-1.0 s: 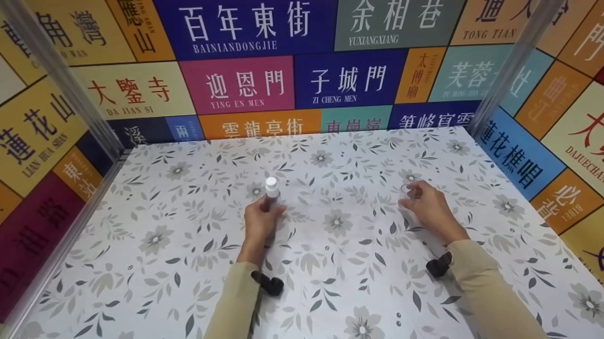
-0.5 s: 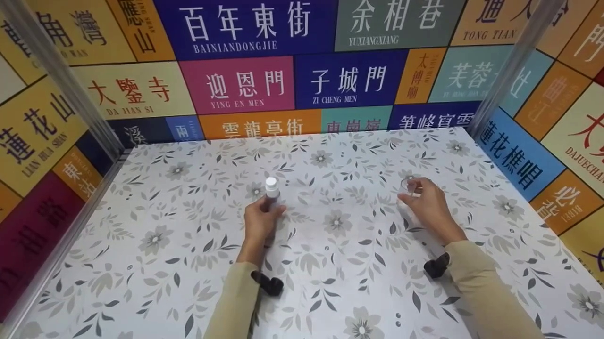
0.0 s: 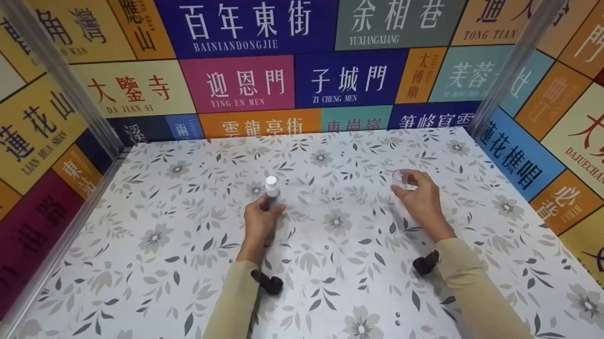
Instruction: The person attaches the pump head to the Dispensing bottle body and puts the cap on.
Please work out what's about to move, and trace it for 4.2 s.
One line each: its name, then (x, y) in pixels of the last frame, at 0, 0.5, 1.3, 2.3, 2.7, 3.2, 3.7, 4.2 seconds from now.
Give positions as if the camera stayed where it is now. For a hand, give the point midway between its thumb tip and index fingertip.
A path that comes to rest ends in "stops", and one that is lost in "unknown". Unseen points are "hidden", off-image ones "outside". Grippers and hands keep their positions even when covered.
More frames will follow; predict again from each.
clear plastic cap: (402, 179) (390, 175) (373, 174) (346, 169) (333, 167) (322, 165) (313, 165) (302, 169)
right hand: (401, 175) (391, 170) (377, 173) (351, 168) (339, 166) (330, 165) (319, 165) (306, 166)

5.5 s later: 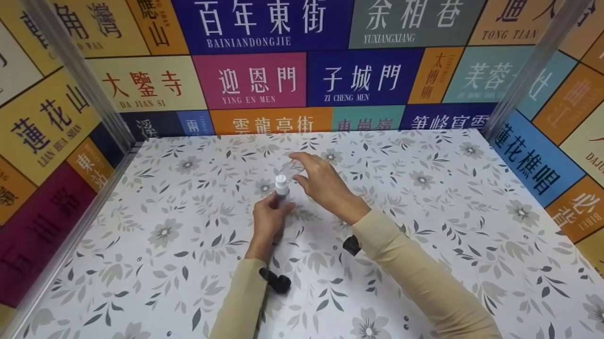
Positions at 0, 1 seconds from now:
clear plastic cap: (290, 169) (281, 181)
right hand: (298, 161) (285, 175)

